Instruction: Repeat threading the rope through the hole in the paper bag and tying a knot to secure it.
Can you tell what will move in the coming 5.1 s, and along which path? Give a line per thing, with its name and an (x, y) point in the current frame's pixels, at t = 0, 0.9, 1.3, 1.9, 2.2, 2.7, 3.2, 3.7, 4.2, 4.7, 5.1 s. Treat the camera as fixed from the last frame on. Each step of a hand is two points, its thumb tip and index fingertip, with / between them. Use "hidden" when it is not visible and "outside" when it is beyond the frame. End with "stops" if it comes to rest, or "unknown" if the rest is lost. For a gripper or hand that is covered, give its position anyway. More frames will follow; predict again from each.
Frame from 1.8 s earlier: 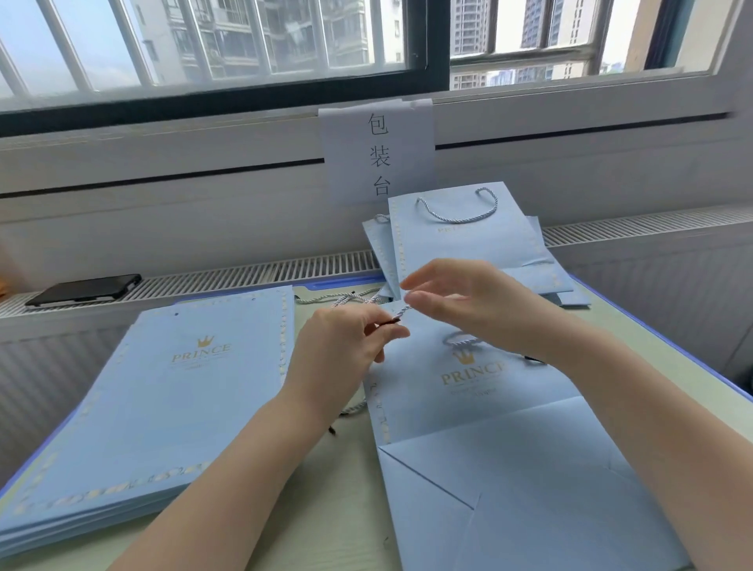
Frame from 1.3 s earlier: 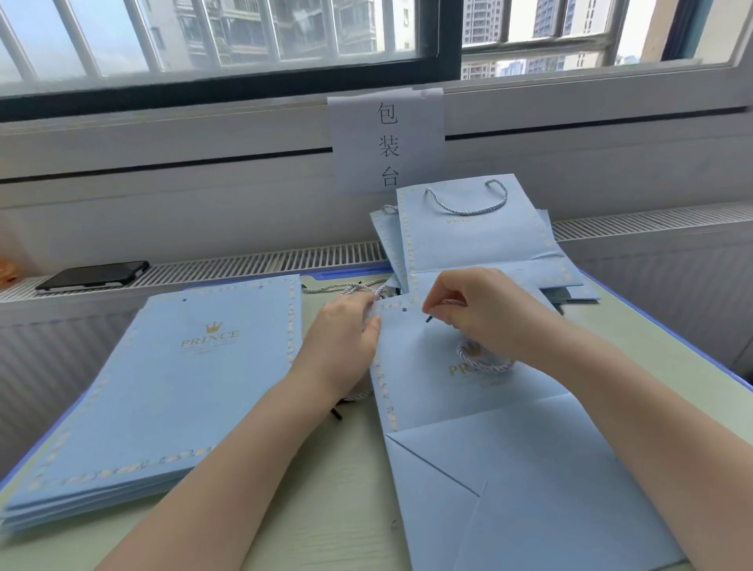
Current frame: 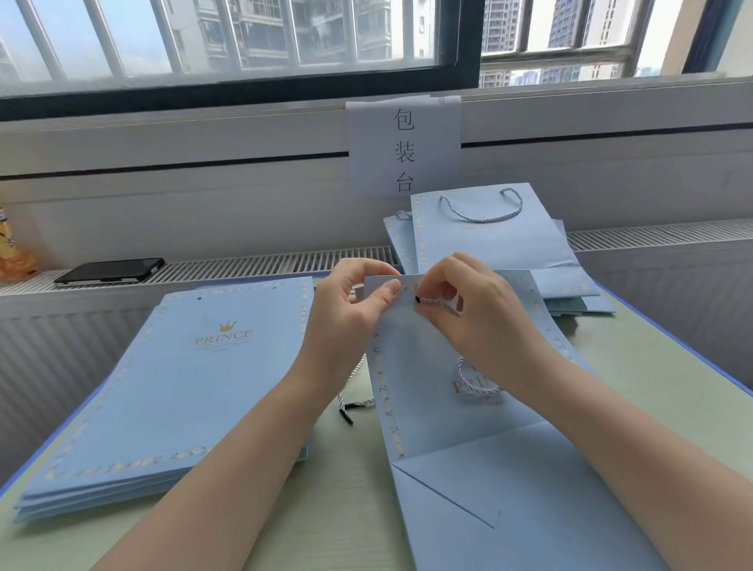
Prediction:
light blue paper bag: (500, 418) (494, 427) (495, 423) (505, 446) (511, 468) (508, 470) (508, 461) (502, 461) (504, 458) (503, 465) (489, 465)
silver twisted rope: (471, 379) (467, 391) (465, 388) (445, 361) (481, 293) (497, 368) (502, 363) (497, 375) (496, 375) (486, 383) (478, 397)
left hand: (398, 279)/(401, 276) (419, 320)/(423, 313) (404, 325)/(410, 317) (404, 316)/(367, 336) (397, 331)/(375, 333) (432, 335)/(415, 301) (428, 316)/(417, 280) (423, 309)/(407, 290) (422, 310)/(406, 294) (395, 302)/(407, 323) (394, 348)/(421, 335)
right hand: (419, 304)/(421, 296) (415, 308)/(405, 288) (416, 303)/(405, 289) (448, 350)/(458, 351) (571, 231)/(539, 236) (465, 290)/(453, 300) (469, 290)/(449, 303) (458, 306)/(454, 312) (448, 299)/(442, 302) (448, 309)/(456, 284) (422, 317)/(433, 312)

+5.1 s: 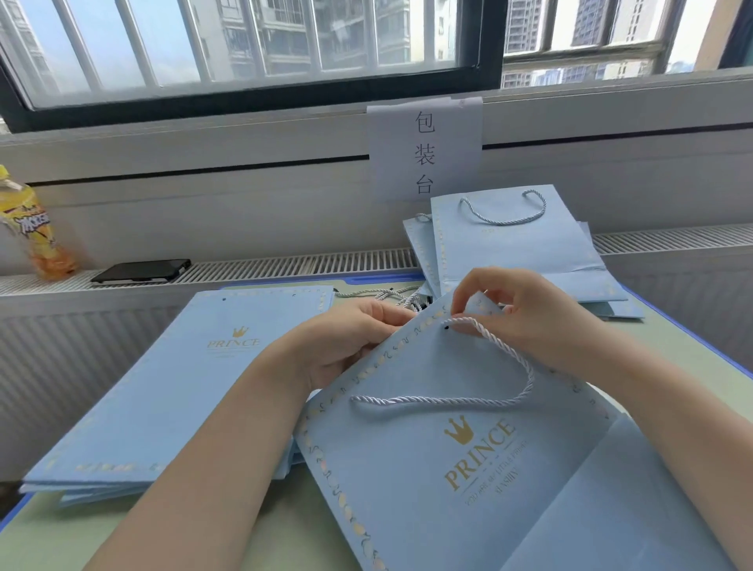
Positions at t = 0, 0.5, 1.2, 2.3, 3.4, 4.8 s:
light blue paper bag: (512, 471) (511, 475) (515, 478) (496, 370) (509, 240) (431, 196)
silver twisted rope: (500, 401) (499, 405) (496, 414) (478, 334) (499, 216) (473, 221)
left hand: (415, 351)/(442, 338) (426, 348)/(452, 340) (421, 333)/(426, 336) (434, 304)/(441, 287) (436, 281)/(442, 316) (331, 318)/(358, 287)
right hand: (444, 320)/(455, 315) (441, 326)/(450, 327) (446, 315)/(452, 313) (580, 226)/(588, 223) (430, 312)/(409, 300) (563, 230)/(557, 216)

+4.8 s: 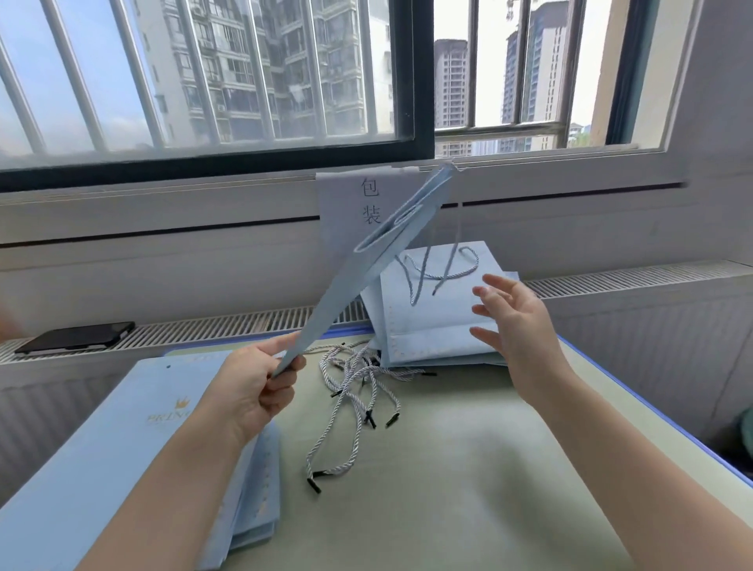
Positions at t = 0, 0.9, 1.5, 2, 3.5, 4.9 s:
light blue paper bag: (371, 261) (373, 326) (374, 319) (379, 349) (443, 547) (418, 536)
silver twisted rope: (409, 283) (439, 331) (460, 364) hidden hidden hidden
silver twisted rope: (455, 241) (554, 250) (573, 246) (540, 238) (493, 423) (427, 394)
left hand: (279, 382)/(305, 349) (236, 366)/(274, 330) (237, 370)/(271, 339) (228, 349)/(280, 324) (409, 405)/(412, 378) (365, 365)/(384, 358)
right hand: (485, 289)/(481, 276) (591, 249)/(558, 262) (634, 247)/(598, 254) (524, 245)/(505, 231) (426, 362)/(426, 374) (388, 390)/(396, 364)

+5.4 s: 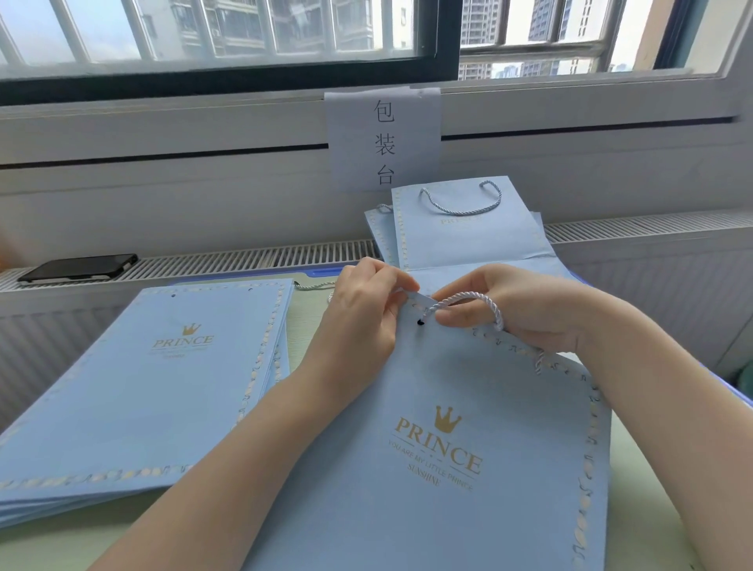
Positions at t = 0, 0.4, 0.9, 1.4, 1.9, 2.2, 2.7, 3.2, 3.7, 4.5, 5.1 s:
light blue paper bag: (438, 459) (436, 458) (439, 471) (426, 453) (408, 445) (405, 441) (393, 408) (453, 326) (355, 226) (403, 249) (468, 224)
silver twisted rope: (488, 304) (491, 302) (496, 371) (468, 354) (455, 279) (446, 247) (424, 344) (493, 240) (352, 176) (361, 226) (445, 203)
left hand: (391, 294)/(409, 289) (396, 292)/(414, 285) (438, 326)/(442, 293) (403, 302)/(412, 281) (367, 302)/(369, 281) (363, 300)/(367, 280) (318, 255)/(313, 219) (357, 279)/(366, 291) (284, 250)/(294, 256) (337, 263)/(358, 268) (363, 332)/(360, 315)
right hand: (431, 330)/(421, 335) (441, 324)/(423, 329) (440, 339)/(432, 347) (438, 280)/(430, 292) (447, 265)/(455, 272) (438, 232)/(444, 241) (450, 278)/(455, 282) (597, 175)/(562, 199) (451, 309)/(448, 310) (440, 256)/(430, 268) (492, 267)/(483, 271)

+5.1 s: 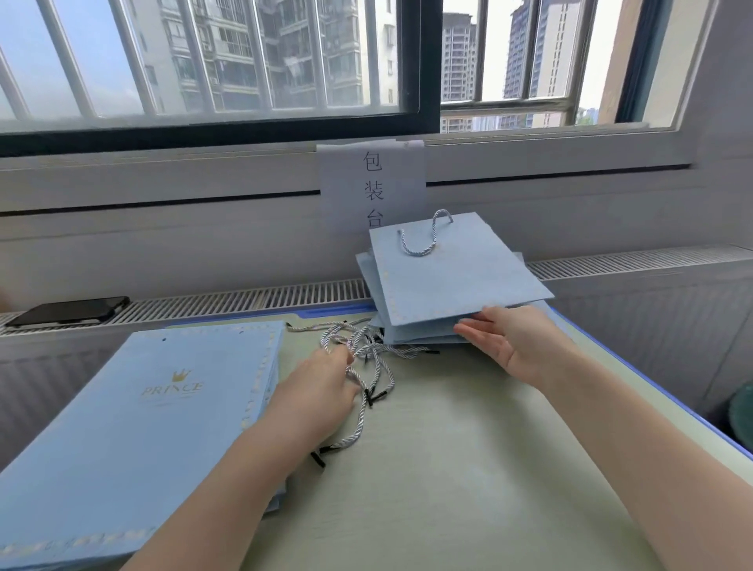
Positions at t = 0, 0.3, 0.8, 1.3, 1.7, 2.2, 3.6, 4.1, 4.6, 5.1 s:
light blue paper bag: (139, 430) (139, 430) (139, 430) (139, 430) (132, 438) (171, 430) (477, 457) (476, 463) (468, 465) (458, 462)
silver twisted rope: (359, 394) (357, 395) (391, 352) (400, 317) (355, 368) (295, 388) (409, 276) (393, 325) (388, 319) (382, 320)
left hand: (355, 375)/(351, 358) (340, 378)/(334, 375) (380, 319)/(384, 319) (289, 345)/(279, 337) (241, 365)/(219, 372) (150, 385)/(110, 380) (353, 349)/(341, 347) (348, 348)/(347, 335) (350, 341)/(359, 339) (348, 324)/(354, 346)
right hand: (477, 309)/(468, 314) (480, 305)/(460, 305) (380, 362)/(368, 363) (412, 307)/(392, 335) (352, 377)/(338, 399) (293, 394)/(277, 412) (413, 279)/(391, 291) (382, 347)/(372, 341) (379, 340)/(383, 346) (374, 337)/(389, 345)

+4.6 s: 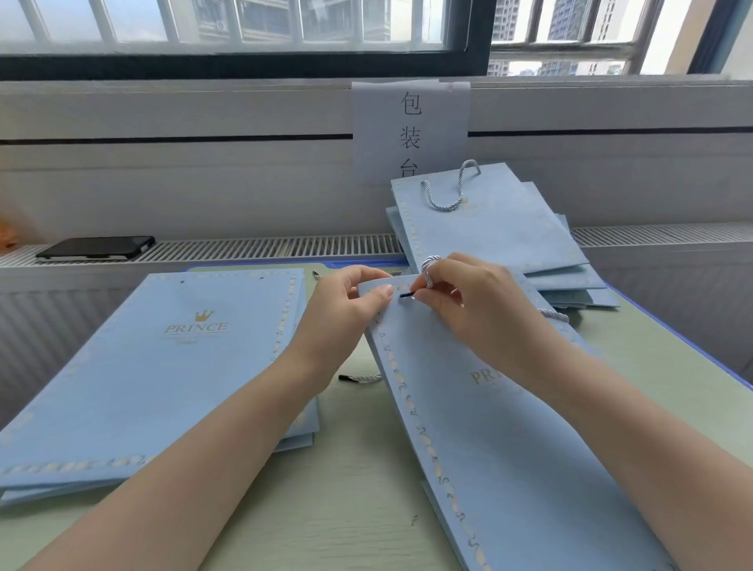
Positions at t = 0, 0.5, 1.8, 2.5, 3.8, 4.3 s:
light blue paper bag: (518, 418) (512, 413) (512, 433) (518, 446) (519, 460) (517, 464)
silver twisted rope: (432, 266) (429, 265) (400, 275) (432, 353) (472, 275) (488, 283)
left hand: (389, 286)/(400, 284) (393, 266)/(395, 291) (383, 328)/(417, 317) (355, 301)/(383, 307) (411, 320)/(391, 342) (429, 355)/(424, 325)
right hand: (420, 288)/(424, 294) (419, 282)/(434, 292) (385, 306)/(389, 286) (450, 331)/(448, 328) (494, 260)/(472, 247) (481, 228)/(460, 287)

